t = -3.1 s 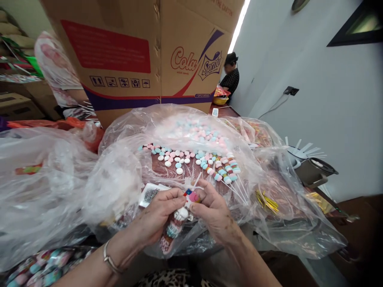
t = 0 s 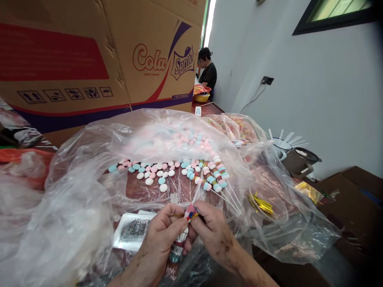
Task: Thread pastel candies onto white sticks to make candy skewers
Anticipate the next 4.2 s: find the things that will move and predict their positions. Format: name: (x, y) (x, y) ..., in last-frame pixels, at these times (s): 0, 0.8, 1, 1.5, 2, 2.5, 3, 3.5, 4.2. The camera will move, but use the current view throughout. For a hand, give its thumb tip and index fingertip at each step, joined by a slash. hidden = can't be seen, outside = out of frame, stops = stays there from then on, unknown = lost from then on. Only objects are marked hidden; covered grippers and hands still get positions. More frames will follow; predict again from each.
candy skewer in printed wrapper: (179, 242) (169, 247) (164, 261) (166, 233) (167, 204) (137, 203) hidden hidden hidden
clear printed candy wrapper: (141, 232) (141, 232) (141, 232) (141, 232) (141, 232) (144, 233) (147, 234) (144, 237) (170, 221)
left hand: (193, 216)/(186, 221) (188, 235)/(190, 239) (187, 259)/(194, 262) (183, 206)/(189, 205) (145, 193)/(173, 197) (142, 216)/(145, 206) unknown
right hand: (190, 216)/(192, 227) (189, 238)/(185, 234) (189, 257)/(187, 252) (193, 198)/(189, 206) (183, 208)/(180, 219) (157, 223)/(154, 233) (172, 213)/(161, 206) (168, 208)/(165, 219) (181, 211)/(191, 228)

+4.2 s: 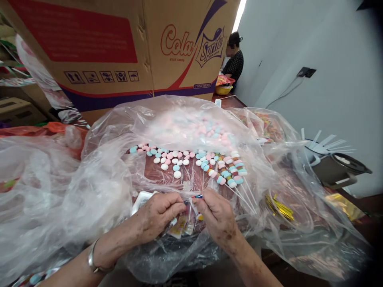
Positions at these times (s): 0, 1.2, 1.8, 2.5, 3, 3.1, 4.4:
pastel candy skewer with blue end: (214, 175) (210, 193) (209, 201) (208, 211) (200, 212) (193, 219) (187, 233)
clear printed candy wrapper: (184, 204) (172, 201) (173, 204) (177, 208) (186, 216) (191, 221) (190, 237)
left hand: (185, 205)/(177, 218) (167, 199)/(167, 208) (168, 202)/(166, 213) (172, 208)/(166, 218) (187, 227)/(187, 226) (193, 233)/(193, 231) (203, 203)/(196, 210)
right hand: (196, 197)/(204, 215) (245, 199)/(238, 197) (247, 202)/(239, 201) (244, 205)/(236, 205) (235, 206)/(226, 207) (222, 214)/(217, 221) (198, 207)/(199, 212)

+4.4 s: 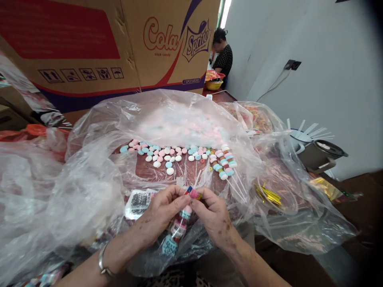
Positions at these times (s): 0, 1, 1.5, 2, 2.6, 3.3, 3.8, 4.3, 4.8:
pastel candy skewer with blue end: (179, 226) (169, 227) hidden hidden hidden (183, 229) (185, 229) stops
clear printed candy wrapper: (178, 228) (168, 229) (178, 219) (186, 211) (187, 216) (182, 230) (185, 230) stops
left hand: (193, 196)/(187, 204) (195, 211)/(183, 225) (196, 223)/(195, 229) (185, 208)/(182, 219) (191, 210)/(185, 222) (196, 215)/(189, 227) (200, 215)/(192, 226) (200, 218)/(194, 230) (200, 217)/(194, 229)
right hand: (188, 200)/(190, 205) (199, 208)/(191, 200) (196, 221)/(201, 228) (272, 192)/(268, 192) (274, 187)/(267, 187) (274, 183)/(271, 183) (275, 185)/(272, 191) (270, 189)/(258, 182) (273, 185)/(270, 188)

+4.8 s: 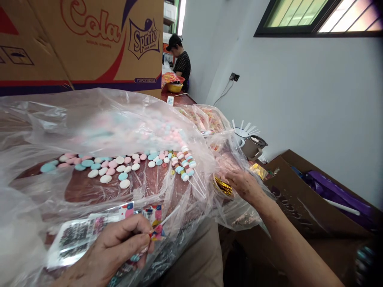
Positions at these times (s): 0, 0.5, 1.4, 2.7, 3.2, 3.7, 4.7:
pastel candy skewer with blue end: (136, 257) (134, 260) (135, 261) (131, 253) (133, 252) (133, 248) (114, 267)
clear printed candy wrapper: (135, 259) (133, 262) (134, 263) (129, 256) (131, 255) (131, 251) (110, 270)
left hand: (152, 235)/(148, 250) (153, 237)/(148, 252) (154, 236)/(148, 251) (152, 217)/(147, 227) (150, 214)/(144, 221) (149, 211)/(142, 215) (146, 254)/(148, 252)
right hand: (225, 178)/(224, 180) (224, 183)/(224, 187) (226, 175)/(227, 181) (151, 211)/(152, 219) (154, 212)/(151, 221) (155, 213)/(151, 222) (144, 249)/(146, 247)

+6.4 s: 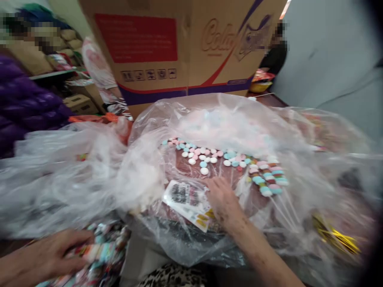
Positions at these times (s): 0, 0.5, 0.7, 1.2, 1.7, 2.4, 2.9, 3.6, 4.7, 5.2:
clear printed candy wrapper: (189, 202) (191, 207) (193, 210) (197, 218) (217, 213) (225, 212) (221, 207) (210, 203) stops
pastel candy skewer with white end: (259, 180) (259, 180) (259, 180) (259, 180) (259, 180) (259, 180) (259, 180) (247, 211) (241, 210) (240, 212)

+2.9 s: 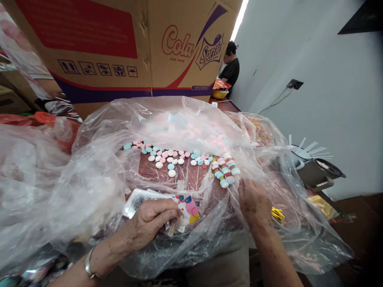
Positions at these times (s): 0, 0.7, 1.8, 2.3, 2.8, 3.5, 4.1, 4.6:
clear printed candy wrapper: (180, 210) (171, 207) (170, 207) (170, 209) (172, 208) (169, 211) (171, 208) (183, 210)
pastel candy skewer with white end: (219, 175) (205, 207) (201, 207) (200, 209) (199, 210) (197, 215) (210, 185) (210, 185)
left hand: (177, 210)/(174, 227) (167, 206)/(166, 219) (167, 212)/(156, 225) (167, 212)/(169, 219) (167, 207)/(167, 216) (167, 205)/(160, 216) (167, 205)/(165, 216) (176, 212)/(183, 216)
right hand: (242, 184)/(240, 188) (245, 214)/(233, 215) (238, 211)/(230, 217) (236, 211)/(229, 220) (238, 216)/(230, 221) (236, 219)/(231, 224) (232, 198)/(229, 203) (193, 211)/(189, 217)

